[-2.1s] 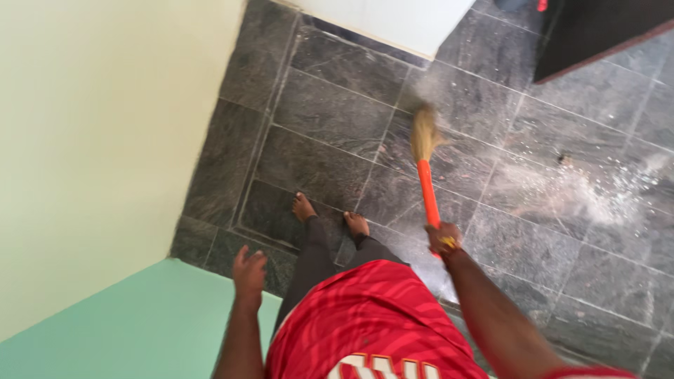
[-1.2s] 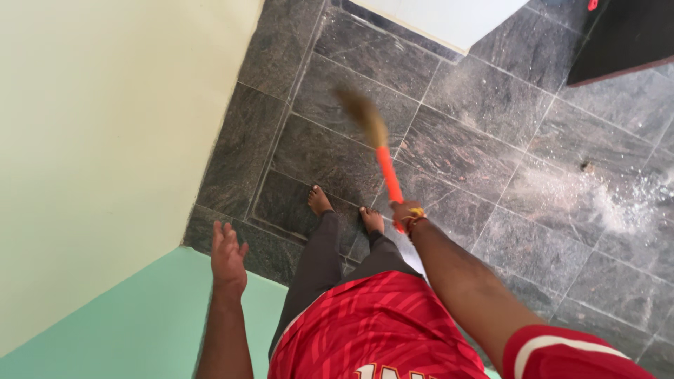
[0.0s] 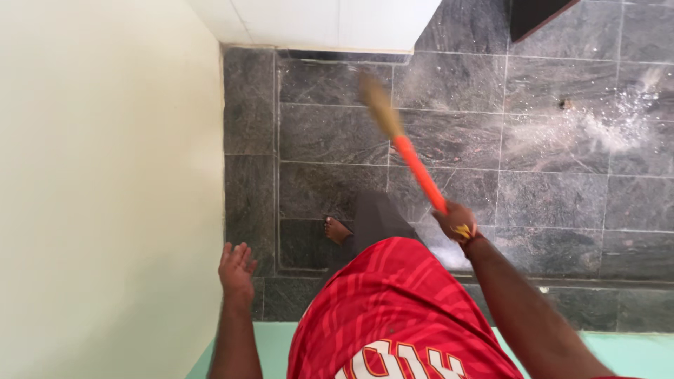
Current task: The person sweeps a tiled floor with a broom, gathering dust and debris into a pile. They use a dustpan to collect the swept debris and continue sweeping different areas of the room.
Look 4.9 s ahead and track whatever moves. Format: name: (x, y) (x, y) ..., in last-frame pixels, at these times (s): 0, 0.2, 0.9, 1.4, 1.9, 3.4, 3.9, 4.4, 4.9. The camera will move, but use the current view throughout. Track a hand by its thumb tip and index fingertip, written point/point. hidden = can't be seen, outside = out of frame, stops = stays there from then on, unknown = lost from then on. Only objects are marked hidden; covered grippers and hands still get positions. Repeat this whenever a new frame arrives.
grass broom with orange handle: (404, 147) (345, 137) (328, 64) (331, 66) (303, 55) (318, 58) (309, 71) (301, 67) (294, 58)
left hand: (237, 249)/(229, 245) (249, 220)/(239, 218) (221, 164)/(216, 164) (200, 155)/(199, 155) (228, 185)/(222, 188) (228, 207)/(225, 208) (221, 211)/(218, 214) (228, 206)/(224, 206) (225, 209)/(222, 210)
right hand: (433, 211)/(440, 207) (390, 187)/(392, 185) (356, 107)/(358, 118) (341, 104)/(341, 112) (314, 88)/(314, 97) (320, 106)/(319, 113) (312, 106)/(314, 118) (300, 102)/(302, 109) (296, 95)/(299, 104)

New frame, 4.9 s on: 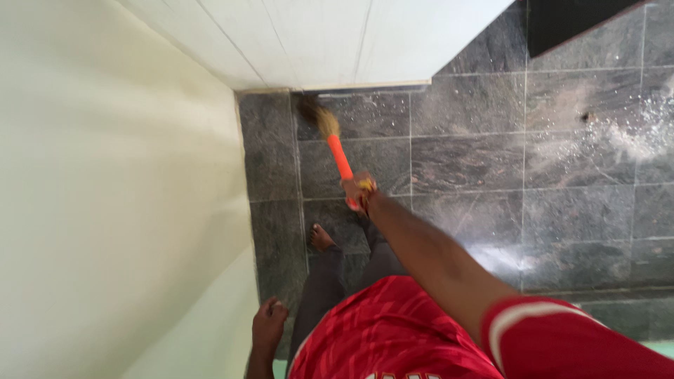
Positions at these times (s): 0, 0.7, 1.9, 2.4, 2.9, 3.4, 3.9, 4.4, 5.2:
grass broom with orange handle: (336, 147) (334, 149) (352, 171) (340, 175) (338, 172) (392, 186) (368, 198) (420, 183) (371, 158)
left hand: (282, 306)/(276, 300) (285, 315)/(276, 308) (276, 314)/(273, 308) (257, 293)/(258, 284) (272, 297)/(270, 290) (283, 311)/(277, 305) (296, 283)/(287, 275) (297, 274)/(288, 265) (335, 194)/(331, 184)
right hand: (341, 184)/(344, 193) (354, 191)/(355, 196) (371, 224)/(370, 228) (360, 221)/(361, 223) (362, 220)/(365, 225) (406, 233)/(408, 236) (412, 245)/(409, 239) (427, 228)/(426, 232) (397, 192)/(398, 191)

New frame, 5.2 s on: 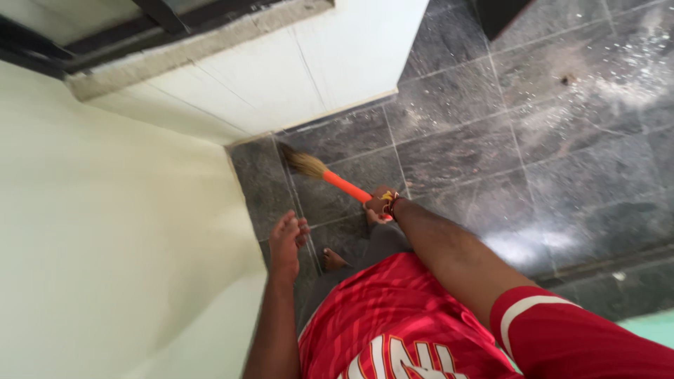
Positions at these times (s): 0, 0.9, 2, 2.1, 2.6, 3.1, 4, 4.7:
grass broom with orange handle: (333, 179) (436, 165) (445, 164) (454, 162) (392, 194) (500, 178) (476, 166) (544, 108)
left hand: (293, 220)/(292, 211) (339, 202)/(333, 193) (297, 204)/(297, 198) (301, 199)/(302, 193) (317, 198)/(317, 192) (338, 187)/(333, 183) (392, 165)/(386, 160) (406, 143)/(400, 140)
right hand: (363, 204)/(366, 203) (454, 232)/(463, 222) (438, 215)/(445, 213) (446, 223)/(454, 219) (438, 239)/(435, 229) (502, 223)/(500, 224) (498, 207)/(495, 206) (544, 176)/(553, 172)

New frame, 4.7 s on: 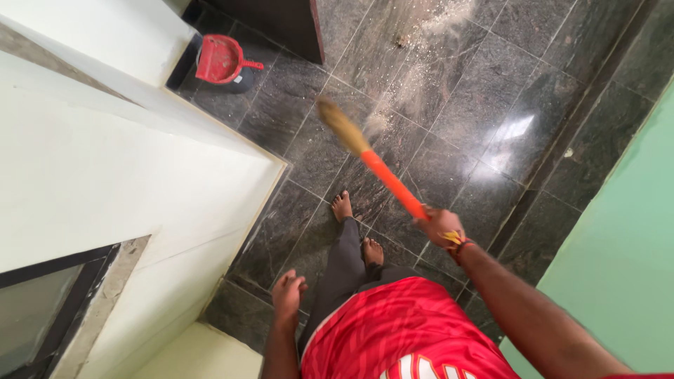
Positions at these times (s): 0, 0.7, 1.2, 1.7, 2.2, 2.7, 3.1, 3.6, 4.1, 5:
grass broom with orange handle: (374, 162) (350, 156) (355, 135) (320, 186) (392, 128) (394, 164) (466, 123) (442, 178) (483, 113) (529, 166)
left hand: (297, 278)/(294, 272) (277, 252)/(277, 249) (270, 192)/(268, 188) (290, 227)/(290, 224) (312, 222)/(308, 218) (318, 218)/(313, 213) (324, 235)/(322, 232) (329, 234)/(322, 230) (334, 235)/(325, 232) (341, 216)/(336, 213)
right hand: (417, 219)/(423, 203) (374, 190)/(376, 192) (403, 177)/(407, 173) (361, 198)/(363, 198) (420, 181)/(421, 178) (441, 185)/(439, 185) (496, 178)/(501, 166) (516, 205)/(508, 193) (525, 168)/(528, 157) (528, 242)/(529, 253)

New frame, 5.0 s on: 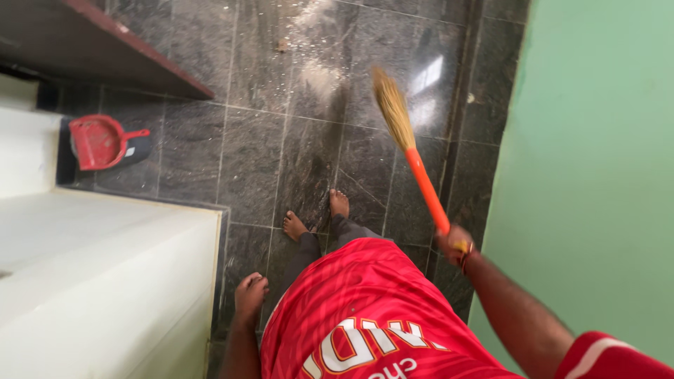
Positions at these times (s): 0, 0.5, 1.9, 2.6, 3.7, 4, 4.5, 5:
grass broom with orange handle: (414, 158) (396, 199) (366, 83) (325, 41) (367, 46) outside outside (338, 56)
left hand: (263, 279)/(261, 274) (265, 255)/(261, 249) (249, 163)/(247, 161) (251, 141)/(246, 140) (279, 167)/(275, 172) (287, 181)/(278, 186) (295, 169)/(289, 175) (288, 165)/(280, 171)
right hand: (435, 230)/(441, 237) (395, 244)/(400, 252) (397, 136)/(405, 146) (355, 69)/(362, 71) (437, 29)/(439, 32) (428, 6)/(425, 7) (426, 17)/(437, 13) (397, 50)/(399, 51)

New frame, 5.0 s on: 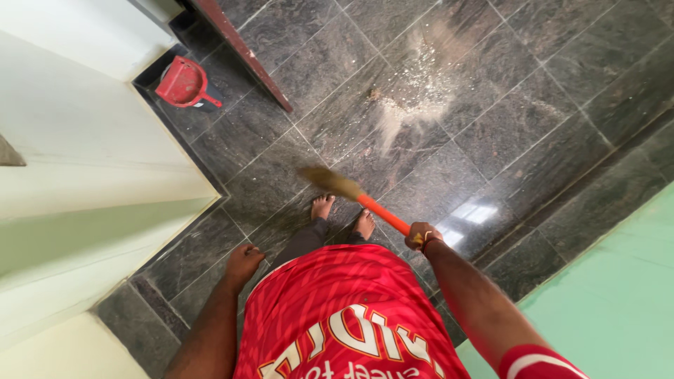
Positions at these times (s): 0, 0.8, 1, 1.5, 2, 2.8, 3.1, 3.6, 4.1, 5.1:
grass broom with orange handle: (368, 202) (330, 197) (353, 186) (390, 174) (329, 190) (375, 171) (326, 169) (231, 193) (168, 189) (170, 150)
left hand: (260, 251)/(254, 247) (271, 189)/(273, 182) (272, 190)/(273, 180) (270, 197)/(275, 193) (289, 223)/(291, 224) (293, 229)/(294, 231) (331, 200)/(335, 200) (254, 224)/(254, 227) (206, 232)/(182, 223) (179, 205)/(171, 192)
right hand: (409, 240)/(412, 238) (379, 226)/(384, 223) (377, 225)/(383, 226) (418, 243)/(424, 231) (375, 239)/(372, 226) (381, 215)/(383, 218) (337, 218)/(340, 223) (326, 219)/(328, 212) (380, 237)/(387, 238) (309, 174)/(314, 169)

